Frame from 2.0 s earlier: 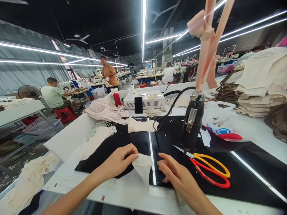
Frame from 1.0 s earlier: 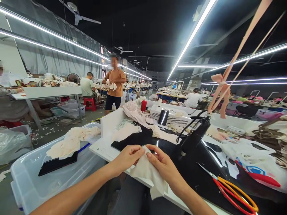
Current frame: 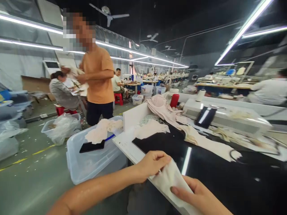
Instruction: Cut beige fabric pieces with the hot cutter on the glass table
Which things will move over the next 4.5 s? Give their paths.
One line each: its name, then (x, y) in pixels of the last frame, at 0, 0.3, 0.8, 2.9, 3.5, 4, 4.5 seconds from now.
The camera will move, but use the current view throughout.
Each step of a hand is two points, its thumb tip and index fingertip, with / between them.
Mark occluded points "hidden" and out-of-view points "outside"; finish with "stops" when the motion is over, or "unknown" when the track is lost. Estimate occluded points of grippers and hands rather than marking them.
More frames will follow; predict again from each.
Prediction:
beige fabric piece: (171, 182) (174, 183) (190, 177) (187, 172) (201, 170) (232, 181) (211, 175)
left hand: (176, 159)/(169, 168) (176, 157)/(170, 167) (187, 156)/(176, 164) (170, 164)/(175, 169) unknown
right hand: (170, 188)/(169, 192) (172, 188)/(170, 187) (191, 180)/(193, 187) unknown

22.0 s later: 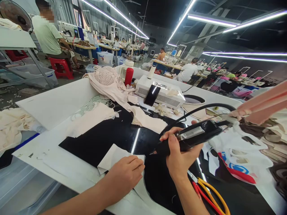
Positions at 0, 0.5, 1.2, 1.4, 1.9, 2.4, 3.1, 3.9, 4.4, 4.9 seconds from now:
beige fabric piece: (121, 156) (121, 156) (119, 156) (118, 155) (118, 155) (118, 155) (117, 155) (117, 154) (116, 155) (115, 148)
black handheld hot cutter: (191, 137) (189, 136) (187, 137) (187, 137) (187, 136) (187, 136) (185, 136) (181, 135) (180, 135) (219, 159)
left hand: (142, 172)/(145, 170) (143, 171)/(146, 168) (139, 170)/(143, 168) (140, 172)/(143, 168) (142, 174)/(143, 166) (141, 172)/(143, 165) (140, 172)/(143, 165) (141, 171)/(144, 166) (141, 172)/(144, 165) (133, 166)/(138, 159)
right hand: (169, 131)/(192, 122) (170, 133)/(186, 122) (167, 135)/(181, 124) (166, 135)/(180, 124) (167, 134)/(181, 124) (165, 135)/(179, 126) (163, 134)/(178, 125) (159, 134)/(174, 124) (160, 134)/(175, 124) (180, 152)/(202, 137)

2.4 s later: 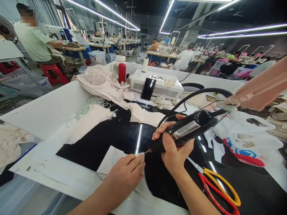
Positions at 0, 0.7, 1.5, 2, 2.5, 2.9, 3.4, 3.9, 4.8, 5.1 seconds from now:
beige fabric piece: (118, 156) (118, 156) (117, 156) (117, 157) (114, 150) (116, 154) stops
black handheld hot cutter: (186, 130) (184, 130) (179, 130) (178, 130) (224, 153) (226, 169) (221, 171) (221, 170) (222, 168) (218, 164)
left hand: (144, 171)/(146, 163) (143, 171)/(146, 163) (144, 171)/(147, 164) (144, 171)/(147, 163) (134, 166)/(139, 158) (141, 174)/(147, 173) (142, 171)/(145, 175) (142, 170)/(144, 176) (141, 172)/(142, 178) (141, 173)/(142, 179)
right hand: (163, 132)/(177, 119) (161, 131)/(176, 118) (156, 131)/(172, 118) (157, 131)/(172, 118) (179, 148)/(203, 129) (182, 167)/(201, 143) (179, 169)/(197, 145) (178, 167)/(196, 145) (179, 163)/(198, 143) (179, 161)/(198, 141)

